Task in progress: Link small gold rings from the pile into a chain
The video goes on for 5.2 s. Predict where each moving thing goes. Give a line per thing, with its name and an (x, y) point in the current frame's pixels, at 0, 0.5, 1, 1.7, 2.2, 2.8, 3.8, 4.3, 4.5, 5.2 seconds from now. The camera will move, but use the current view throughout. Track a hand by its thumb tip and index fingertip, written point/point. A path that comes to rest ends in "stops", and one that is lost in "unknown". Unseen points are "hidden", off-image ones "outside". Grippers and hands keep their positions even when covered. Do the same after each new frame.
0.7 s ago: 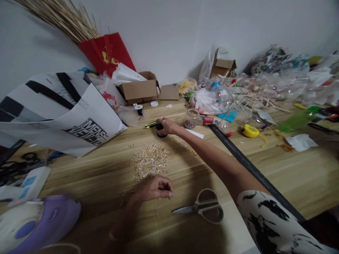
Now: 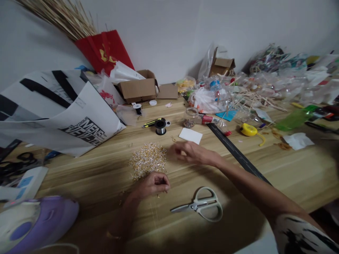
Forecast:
white-handled scissors: (197, 205) (196, 208) (207, 192) (193, 184) (185, 181) (182, 179) (184, 179) (188, 188) (190, 191) (190, 193)
short gold ring chain: (166, 190) (163, 184) (162, 180) (161, 176) (163, 178) (162, 176) (163, 177) (162, 183) (160, 184) (157, 181)
left hand: (171, 189)/(168, 189) (168, 179)/(165, 181) (166, 173)/(163, 176) (164, 171)/(162, 172) (166, 173)/(164, 173) (166, 174)/(165, 173) (167, 174)/(166, 174) (166, 180)/(163, 182) (162, 180)/(159, 182) (161, 174)/(158, 177)
right hand: (178, 156)/(174, 154) (209, 209)/(191, 203) (213, 198)/(197, 185) (197, 205)/(185, 180) (188, 196)/(178, 177) (184, 188)/(175, 175) (186, 188)/(176, 177) unknown

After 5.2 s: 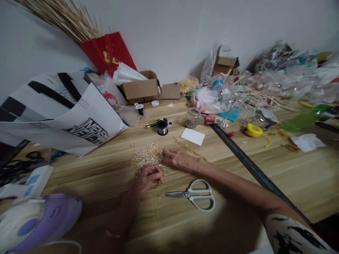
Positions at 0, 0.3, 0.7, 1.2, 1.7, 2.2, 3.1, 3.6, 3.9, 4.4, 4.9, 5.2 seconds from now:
short gold ring chain: (158, 182) (158, 181) (160, 180) (161, 179) (161, 178) (163, 176) (166, 172) (165, 170) (165, 171) stops
left hand: (162, 175)/(160, 177) (163, 173)/(160, 175) (165, 171)/(162, 171) (164, 169)/(162, 170) (164, 169)/(162, 170) (165, 170)/(163, 169) (168, 171)/(165, 171) (166, 168)/(164, 169) (166, 168)/(165, 173) (169, 171)/(168, 173) stops
right hand: (169, 163)/(166, 164) (169, 163)/(167, 164) (173, 163)/(169, 165) (176, 151)/(175, 156) (176, 159)/(177, 165) (182, 201)/(186, 194) (168, 169)/(168, 170) (169, 168)/(168, 169) (168, 170)/(167, 169) (168, 172)/(167, 169) (169, 172)/(168, 172) (168, 170)/(168, 170)

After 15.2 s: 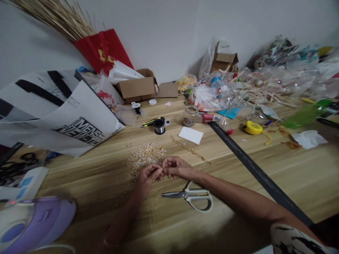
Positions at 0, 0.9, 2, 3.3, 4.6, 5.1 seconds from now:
left hand: (163, 169)/(162, 172) (161, 169)/(159, 169) (154, 165)/(152, 163) (163, 177)/(160, 178) (159, 171)/(157, 173) (161, 172)/(161, 171)
right hand: (163, 172)/(164, 171) (164, 175)/(161, 168) (162, 178)/(161, 177) (162, 173)/(161, 174) (162, 171)/(160, 173) (161, 180)/(159, 171)

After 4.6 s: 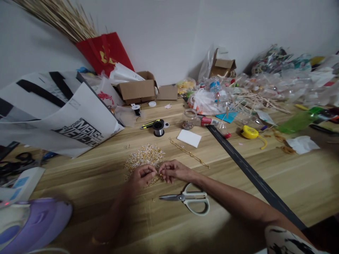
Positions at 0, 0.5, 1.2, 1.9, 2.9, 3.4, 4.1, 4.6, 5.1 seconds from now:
short gold ring chain: (157, 176) (159, 175) (161, 177) (167, 179) (150, 186) (148, 187) (146, 190) (148, 185) (161, 185)
left hand: (157, 173)/(155, 175) (160, 174)/(159, 173) (162, 176)/(161, 173) (156, 183)/(157, 187) (130, 192)/(132, 194) (125, 191)/(127, 193) (120, 193)/(122, 194) (123, 190)/(124, 192) (139, 195)/(139, 198)
right hand: (161, 173)/(159, 175) (160, 182)/(157, 173) (160, 183)/(162, 180) (176, 176)/(174, 174) (174, 184)/(174, 185) (176, 184)/(176, 187) (174, 184)/(175, 188) (173, 180)/(175, 179) (181, 167)/(181, 167)

